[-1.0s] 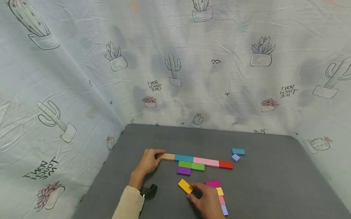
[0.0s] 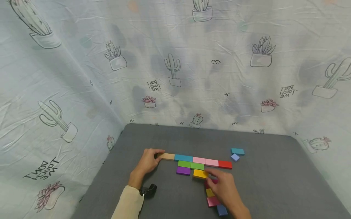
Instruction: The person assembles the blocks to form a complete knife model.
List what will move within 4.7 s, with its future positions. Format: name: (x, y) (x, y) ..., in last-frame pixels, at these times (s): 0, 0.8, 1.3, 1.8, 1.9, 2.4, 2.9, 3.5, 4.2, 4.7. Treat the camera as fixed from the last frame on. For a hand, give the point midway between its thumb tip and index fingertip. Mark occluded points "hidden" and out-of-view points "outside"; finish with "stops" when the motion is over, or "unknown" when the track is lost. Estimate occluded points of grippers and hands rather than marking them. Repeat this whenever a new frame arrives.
magenta rectangular block: (212, 182) hidden hidden hidden hidden (212, 184) (216, 183) (221, 181) (192, 176) (181, 176)
right hand: (203, 178) (199, 177) (198, 177) (198, 176) (199, 176) (214, 178) (218, 182) (225, 183) (196, 178) (183, 178)

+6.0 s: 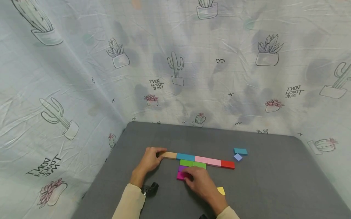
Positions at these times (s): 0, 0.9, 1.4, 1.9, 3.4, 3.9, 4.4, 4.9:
pale yellow rectangular block: (220, 191) (220, 191) (220, 191) (218, 192) (201, 180) stops
left hand: (163, 154) (164, 155) (178, 158) (188, 175) (188, 177) (190, 179) unknown
right hand: (181, 177) (192, 174) (213, 183) (218, 190) (204, 183) (203, 185) (201, 185) (209, 176)

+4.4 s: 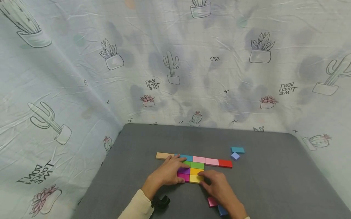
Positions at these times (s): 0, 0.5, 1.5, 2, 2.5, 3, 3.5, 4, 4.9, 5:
teal rectangular block: (237, 150) (237, 150) (237, 150) (237, 149) (241, 151) (230, 159) (214, 165) (212, 166) stops
right hand: (197, 181) (204, 173) (242, 148) (242, 149) (247, 152) (234, 161) (218, 166) (214, 167) stops

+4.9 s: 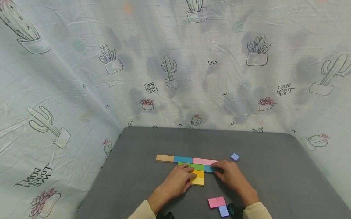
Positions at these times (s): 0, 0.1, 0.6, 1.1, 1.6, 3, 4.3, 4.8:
bright pink rectangular block: (217, 202) (217, 202) (217, 202) (217, 203) (220, 201) (211, 176) stops
right hand: (212, 171) (213, 171) (221, 187) (219, 202) (223, 202) (213, 179) (220, 170) (238, 158)

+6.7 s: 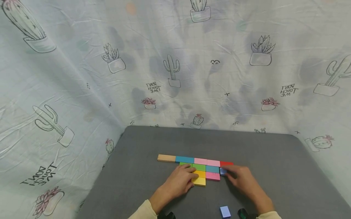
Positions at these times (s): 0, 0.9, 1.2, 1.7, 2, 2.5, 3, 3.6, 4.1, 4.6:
small light blue square block: (225, 212) (225, 212) (225, 212) (225, 212) (226, 211) (225, 207) (213, 182) stops
right hand: (223, 173) (223, 171) (229, 177) (229, 205) (226, 211) (226, 209) (213, 185) (210, 185) stops

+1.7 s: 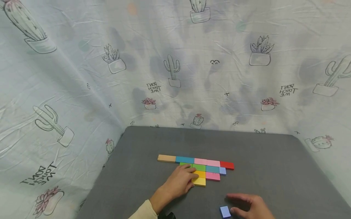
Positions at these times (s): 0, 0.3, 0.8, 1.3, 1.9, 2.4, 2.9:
small light blue square block: (225, 212) (225, 212) (224, 208) (212, 182) stops
right hand: (227, 205) (225, 211) (224, 210) (212, 186) (208, 186) stops

